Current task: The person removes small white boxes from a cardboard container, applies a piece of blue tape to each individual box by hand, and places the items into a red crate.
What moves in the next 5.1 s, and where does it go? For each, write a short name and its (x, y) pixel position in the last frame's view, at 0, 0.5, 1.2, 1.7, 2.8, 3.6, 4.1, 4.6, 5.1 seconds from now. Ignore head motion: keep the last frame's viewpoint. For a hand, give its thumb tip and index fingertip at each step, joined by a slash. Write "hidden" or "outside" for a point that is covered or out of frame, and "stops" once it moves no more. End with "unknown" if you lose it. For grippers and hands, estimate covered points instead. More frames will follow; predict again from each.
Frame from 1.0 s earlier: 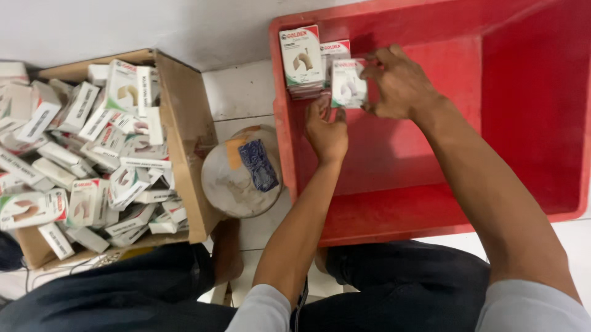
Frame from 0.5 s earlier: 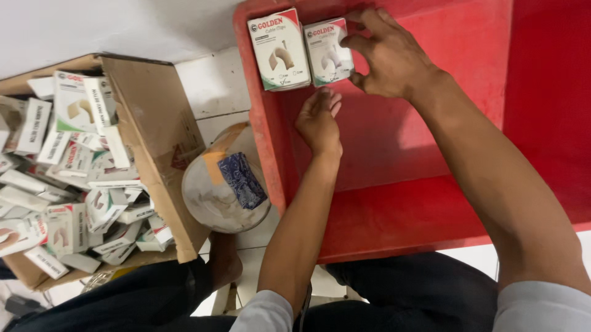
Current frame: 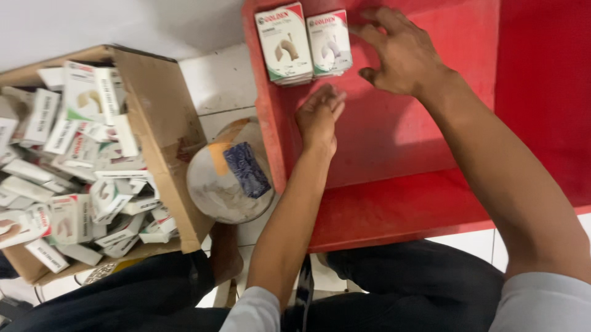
small white cable clip box: hidden hidden (18, 268) (50, 234) (216, 214) (211, 206) (205, 210) (210, 206) (211, 203)
blue patterned cloth: (247, 170) (247, 170) (247, 170) (247, 170) hidden (241, 164) (230, 185) (228, 198) (225, 196)
left hand: (334, 98)/(333, 87) (210, 150)/(225, 133) (50, 296)/outside (69, 252)/(22, 207) (212, 240)/(202, 191) (227, 225)/(194, 189) (227, 223)/(181, 190) (222, 224)/(188, 189) (226, 222)/(186, 188)
right hand: (363, 76)/(351, 25) (338, 84)/(325, 68) (65, 260)/(44, 235) (67, 257)/(52, 221) (239, 226)/(221, 196) (249, 178)/(247, 168) (238, 209)/(226, 192) (227, 221)/(215, 204) (222, 217)/(213, 202)

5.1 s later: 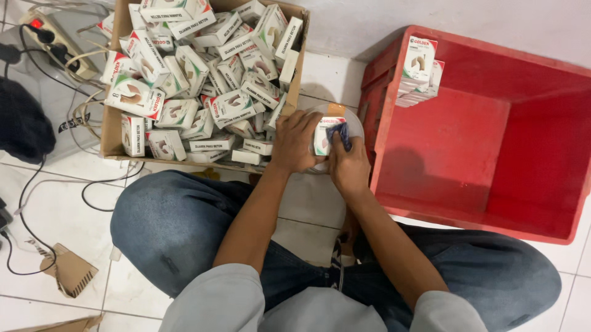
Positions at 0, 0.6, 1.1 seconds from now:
blue patterned cloth: (339, 136) (339, 132) (327, 142)
right hand: (334, 148)/(335, 134) (334, 143)/(335, 129) (324, 155)/(322, 145)

